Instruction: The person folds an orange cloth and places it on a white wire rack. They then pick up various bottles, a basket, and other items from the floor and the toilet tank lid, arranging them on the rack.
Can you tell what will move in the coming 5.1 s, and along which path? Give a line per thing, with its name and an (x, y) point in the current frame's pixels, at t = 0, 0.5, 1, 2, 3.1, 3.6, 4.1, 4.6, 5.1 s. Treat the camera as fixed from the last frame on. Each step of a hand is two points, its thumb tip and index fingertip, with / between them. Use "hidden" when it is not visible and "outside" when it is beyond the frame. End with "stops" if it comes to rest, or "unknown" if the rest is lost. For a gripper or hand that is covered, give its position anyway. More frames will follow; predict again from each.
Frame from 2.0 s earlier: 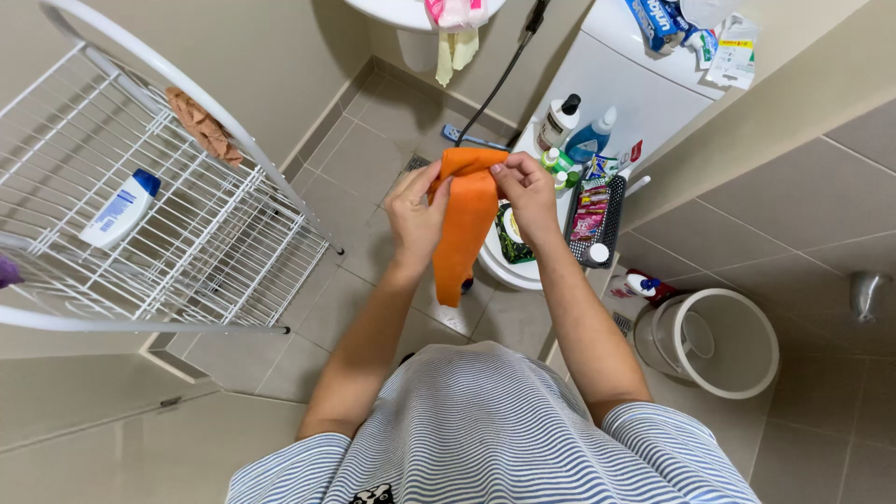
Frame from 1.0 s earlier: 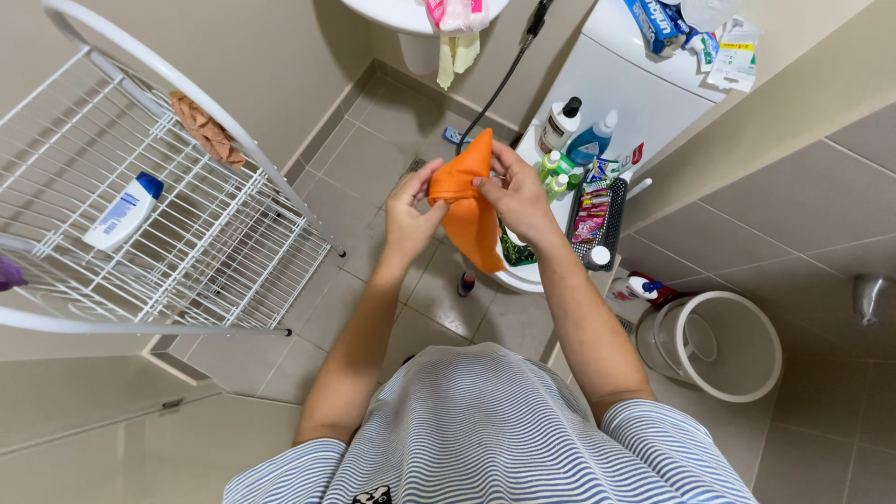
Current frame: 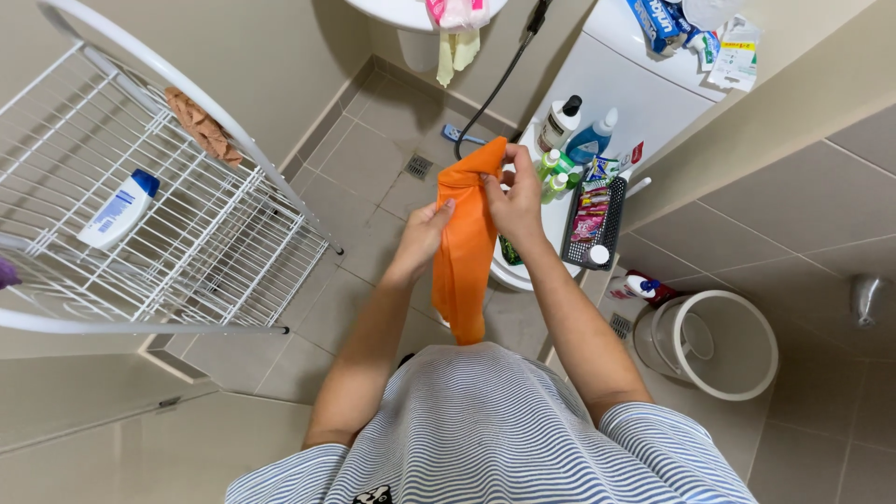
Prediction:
orange cloth: (466, 235) (475, 238) (480, 211) (455, 253) (445, 256) (447, 251) (443, 241) (451, 247) (456, 246)
left hand: (451, 202)/(466, 202) (473, 218)/(455, 213) (460, 219)/(453, 208) (451, 222)/(466, 213) (443, 222)/(452, 193) (454, 205)/(463, 190) (438, 197)/(447, 186) (445, 204)/(457, 200) (455, 214)/(457, 214)
right hand: (486, 174)/(494, 153) (497, 174)/(506, 157) (511, 166)/(524, 153) (516, 179)/(525, 156) (487, 203)/(470, 189) (466, 219)/(463, 204) (468, 208)/(472, 201) (474, 186)/(478, 175) (489, 180)/(493, 167)

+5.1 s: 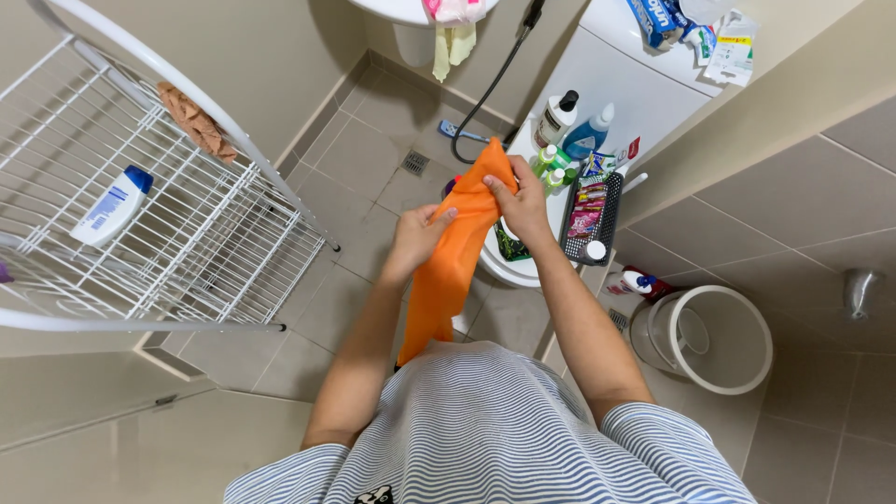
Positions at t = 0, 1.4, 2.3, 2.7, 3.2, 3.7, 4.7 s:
orange cloth: (455, 245) (455, 239) (437, 265) (442, 251) (444, 262) (459, 261) (443, 267)
left hand: (454, 212)/(456, 213) (474, 191)/(479, 196) (468, 204)/(473, 215) (465, 208)/(466, 204) (465, 212)/(461, 211) (454, 225)/(465, 232) (445, 225)/(457, 212)
right hand: (487, 178)/(491, 166) (511, 175)/(521, 162) (491, 207)/(485, 196) (497, 206)/(519, 158) (481, 200)/(486, 186) (490, 199)/(497, 167) (465, 218)/(438, 196)

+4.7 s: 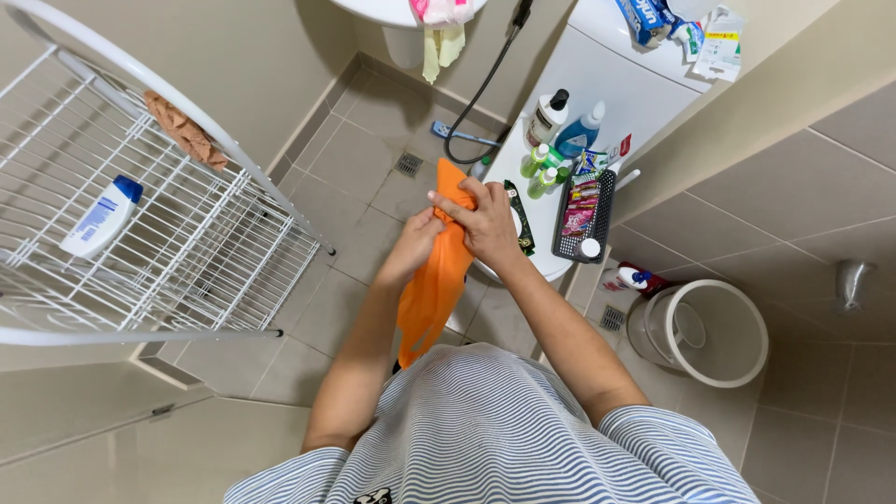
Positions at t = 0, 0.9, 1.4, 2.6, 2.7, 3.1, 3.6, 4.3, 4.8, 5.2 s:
orange cloth: (440, 266) (439, 255) (433, 249) (438, 244) (437, 239) (443, 227) (456, 223) (448, 216) (446, 207) (446, 195)
left hand: (441, 224)/(453, 211) (440, 216)/(456, 208) (439, 231)/(449, 234) (440, 210)/(444, 213) (438, 208)/(444, 211) (442, 207)/(446, 210) (451, 223)/(459, 226) (445, 216)/(461, 204) (439, 206)/(455, 205) (434, 202)/(443, 195)
right hand: (459, 217)/(431, 195) (470, 202)/(464, 191) (474, 191)/(478, 173) (467, 193)/(454, 187) (476, 189)/(461, 166) (455, 198)/(460, 169) (468, 188)/(478, 163) (462, 208)/(451, 185) (460, 214)/(444, 196) (484, 194)/(472, 179)

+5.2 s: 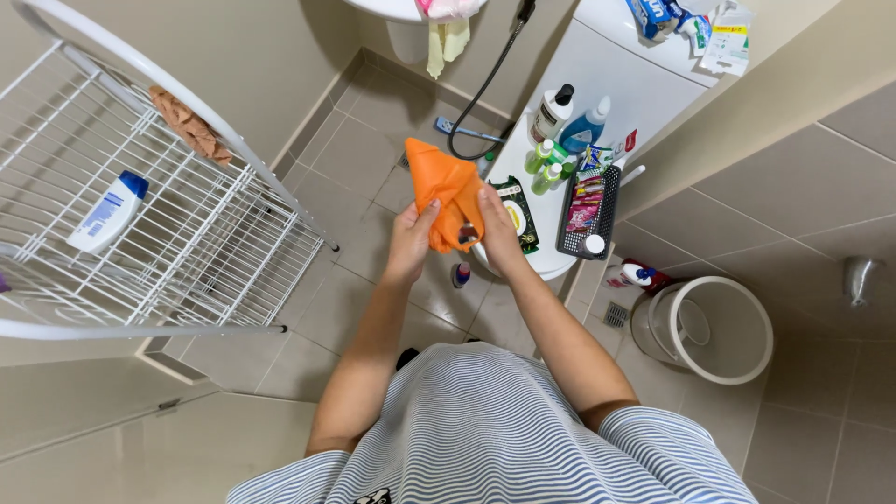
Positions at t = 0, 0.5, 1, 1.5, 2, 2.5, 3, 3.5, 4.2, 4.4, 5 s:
orange cloth: (447, 195) (432, 188) (440, 194) (438, 203) (437, 209) (437, 200) (441, 202) (435, 201) (441, 208) (441, 208) (427, 209)
left hand: (434, 202)/(443, 195) (434, 206)/(439, 199) (449, 226)/(448, 213) (417, 208)/(424, 205) (417, 216)/(421, 211) (409, 209)/(420, 199) (407, 212)/(419, 198) (395, 206)/(412, 199) (418, 218)/(428, 205) (420, 221)/(428, 206) (412, 219)/(417, 201)
right hand: (484, 194)/(472, 179) (441, 218)/(446, 191) (450, 208)/(461, 187) (463, 234)/(459, 224) (467, 223)/(476, 212) (466, 209)/(469, 187) (477, 206)/(480, 183) (464, 254)/(458, 198) (487, 200)/(473, 206) (489, 184)/(470, 202) (459, 211)/(457, 217)

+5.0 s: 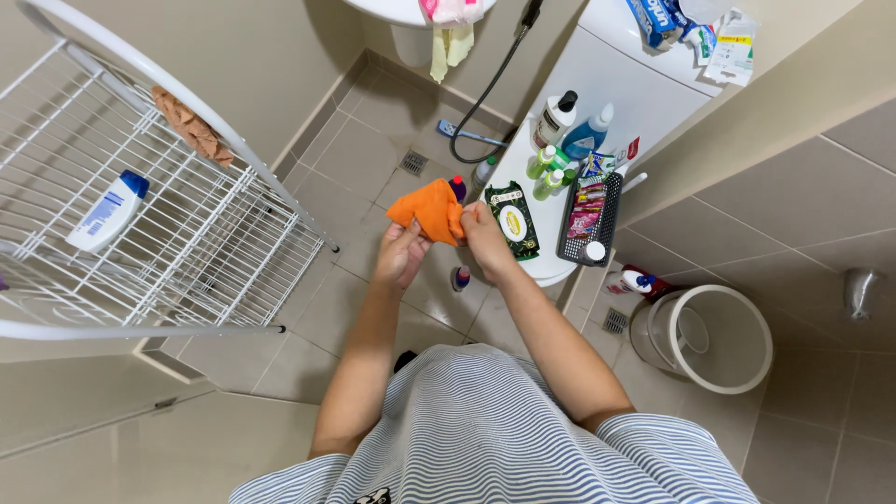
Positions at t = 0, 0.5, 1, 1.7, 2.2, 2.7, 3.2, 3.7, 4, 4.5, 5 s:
orange cloth: (430, 210) (427, 211) (442, 221) (462, 216) (458, 216) (454, 214) (461, 213) (459, 208) (458, 217) (469, 220) (472, 214)
left hand: (415, 219)/(420, 202) (412, 217)/(425, 203) (424, 222)/(440, 214) (458, 227)/(442, 215) (447, 227)/(442, 225) (446, 228)/(439, 225) (458, 234)/(451, 226) (455, 229)/(447, 223) (453, 232)/(444, 225) (457, 239)/(449, 227) (456, 229)/(455, 227)
right hand: (462, 212)/(460, 217) (458, 220)/(453, 211) (453, 229)/(447, 208) (473, 217)/(469, 204) (466, 220)/(480, 212) (470, 242)/(464, 224) (463, 230)/(485, 203) (461, 229)/(467, 210) (463, 232)/(461, 220) (465, 227)/(469, 209) (470, 219)/(480, 200)

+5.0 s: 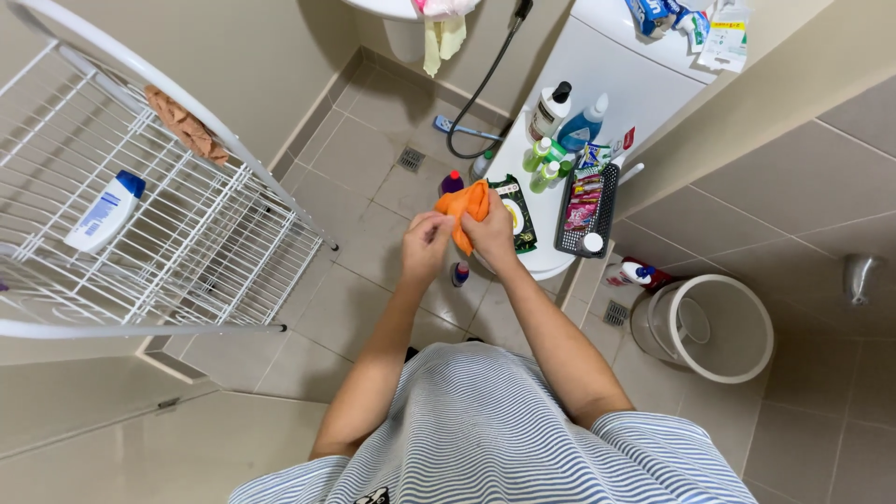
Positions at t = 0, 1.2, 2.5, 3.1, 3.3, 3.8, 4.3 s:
orange cloth: (465, 207) (451, 219) (362, 260) (253, 247) (246, 239) (239, 224) (230, 199)
left hand: (450, 223)/(449, 221) (437, 226)/(421, 203) (362, 266)/(319, 261) (238, 258)/(246, 252) (236, 247)/(242, 245) (228, 229)/(228, 231) (219, 202)/(212, 206)
right hand: (463, 212)/(473, 192) (469, 214)/(464, 223) (373, 255)/(384, 240) (258, 241)/(276, 229) (252, 233)/(263, 227) (256, 223)/(266, 211) (271, 224)/(275, 221)

